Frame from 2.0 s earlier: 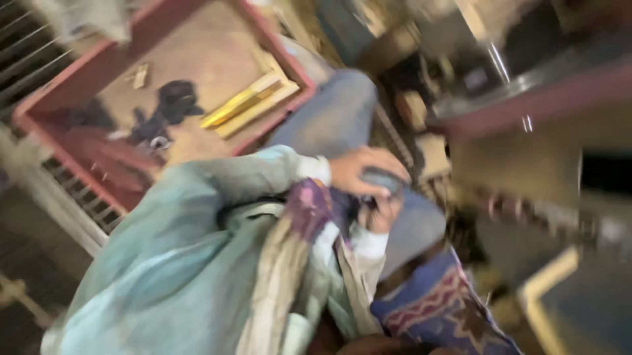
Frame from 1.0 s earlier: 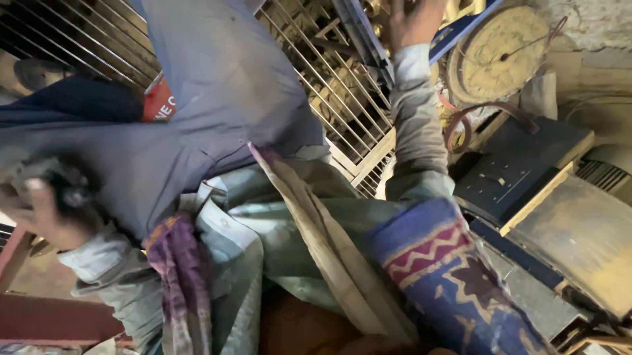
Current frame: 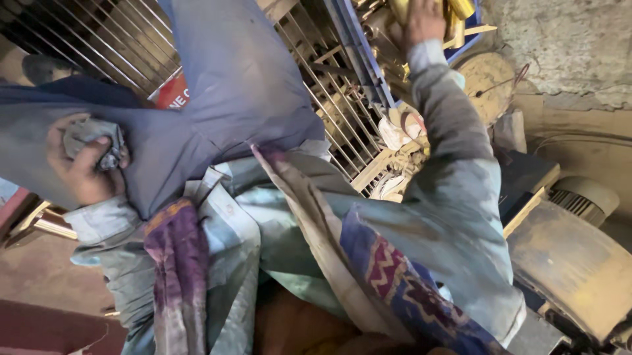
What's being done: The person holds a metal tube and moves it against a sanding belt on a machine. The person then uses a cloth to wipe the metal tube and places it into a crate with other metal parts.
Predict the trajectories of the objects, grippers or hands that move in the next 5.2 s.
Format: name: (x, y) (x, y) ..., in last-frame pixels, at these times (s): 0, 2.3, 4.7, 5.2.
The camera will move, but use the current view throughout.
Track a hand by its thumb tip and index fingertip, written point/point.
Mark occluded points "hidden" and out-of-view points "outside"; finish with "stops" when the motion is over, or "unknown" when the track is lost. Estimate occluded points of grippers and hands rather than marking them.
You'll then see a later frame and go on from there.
brass tube with angled spout: (401, 10) (200, 42) (189, 55) (188, 53)
small grey cloth: (94, 142) (144, 83) hidden hidden
left hand: (100, 146)/(85, 125) (100, 76)/(128, 68) unknown
right hand: (394, 27)/(418, 2) (223, 105)/(201, 60) (220, 113)/(193, 76) (212, 101)/(196, 81)

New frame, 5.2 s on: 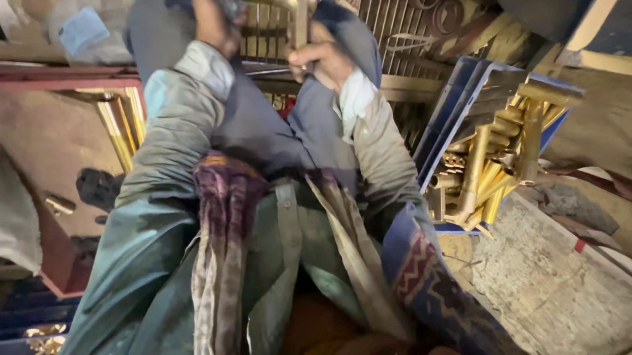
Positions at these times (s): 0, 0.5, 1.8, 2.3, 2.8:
brass tube with angled spout: (301, 8) (300, 9) (303, 5) (319, 30) (305, 8)
right hand: (295, 55)/(291, 34) (298, 40)/(291, 28) (299, 22)/(289, 19) (305, 58)/(316, 27) (301, 69)/(296, 40)

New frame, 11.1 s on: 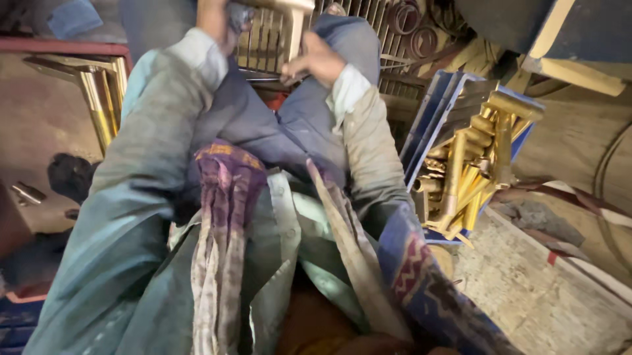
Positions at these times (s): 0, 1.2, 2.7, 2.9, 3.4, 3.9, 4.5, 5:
brass tube with angled spout: (296, 6) (336, 121) (357, 34) (353, 34) (346, 40) (352, 20) (369, 54) (376, 58)
small grey cloth: hidden (266, 75) (288, 32) (287, 35) (282, 29) (291, 31) (303, 34) (310, 38)
right hand: (289, 64)/(286, 42) (364, 139)/(329, 112) (358, 41)/(360, 25) (357, 40)/(356, 29) (352, 32)/(343, 25) (344, 26)/(345, 0) (370, 51)/(362, 35) (377, 56)/(366, 43)

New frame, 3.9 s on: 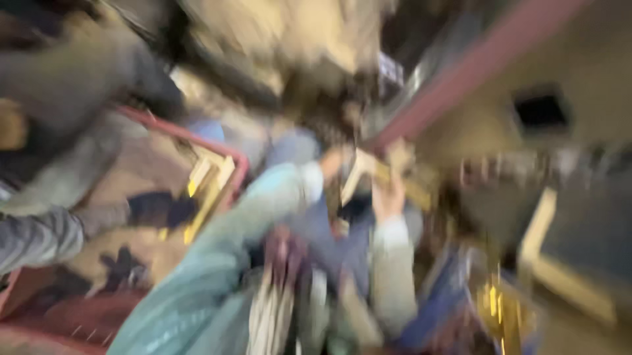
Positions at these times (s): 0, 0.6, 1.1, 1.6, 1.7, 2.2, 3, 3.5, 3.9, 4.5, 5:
brass tube with angled spout: (393, 177) (400, 200) (404, 204) (407, 201) (408, 200) (407, 202) (408, 199) (404, 184) (393, 188) (386, 190) (385, 190)
small grey cloth: (351, 173) (358, 177) (361, 181) (365, 179) (366, 178) (369, 178) (364, 176) (357, 176) (352, 176) (344, 176) (341, 175)
left hand: (354, 148)/(358, 154) (369, 163)/(373, 170) (370, 167)/(375, 174) (373, 166)/(378, 171) (374, 166)/(378, 170) (374, 165)/(376, 169) (373, 163)/(377, 168) (359, 158)/(364, 171) (351, 163)/(356, 165) (348, 164)/(353, 165) (343, 162)/(349, 166)
right hand: (389, 178)/(391, 166) (403, 197)/(397, 188) (407, 201)/(399, 193) (410, 198)/(400, 190) (411, 198)/(400, 190) (411, 198)/(398, 190) (413, 200)/(404, 189) (410, 189)/(407, 181) (395, 194)/(395, 189) (393, 190)/(389, 186) (388, 188)/(383, 184)

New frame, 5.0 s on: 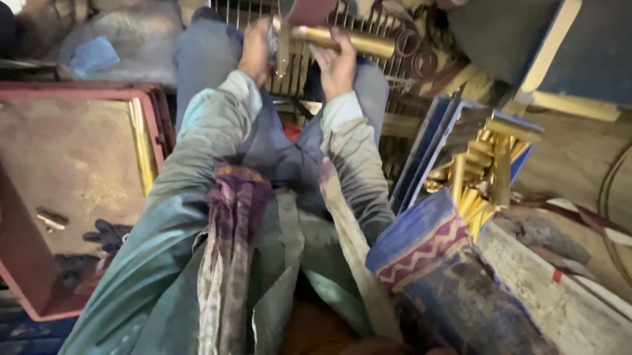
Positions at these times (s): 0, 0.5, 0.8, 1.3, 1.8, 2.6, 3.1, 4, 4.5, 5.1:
brass tube with angled spout: (338, 40) (339, 36) (329, 42) (342, 35) (328, 39) (343, 74) (335, 40) (314, 42) (333, 47) (333, 52)
small grey cloth: (272, 41) (265, 40) (261, 43) (265, 37) (262, 40) (257, 76) (266, 44) (250, 44) (268, 53) (275, 56)
left hand: (265, 19)/(278, 22) (260, 20)/(267, 21) (257, 22)/(273, 24) (259, 15)/(265, 18) (259, 22)/(273, 27) (277, 97)/(267, 44) (281, 65)/(274, 36) (266, 56)/(269, 47) (281, 71)/(276, 44) (286, 74)/(283, 48)
right hand: (339, 37)/(334, 30) (338, 37)/(333, 30) (328, 34)/(323, 29) (340, 36)/(335, 29) (328, 33)/(322, 29) (354, 88)/(356, 55) (342, 52)/(343, 43) (323, 40)/(317, 33) (341, 54)/(340, 49) (343, 52)/(340, 47)

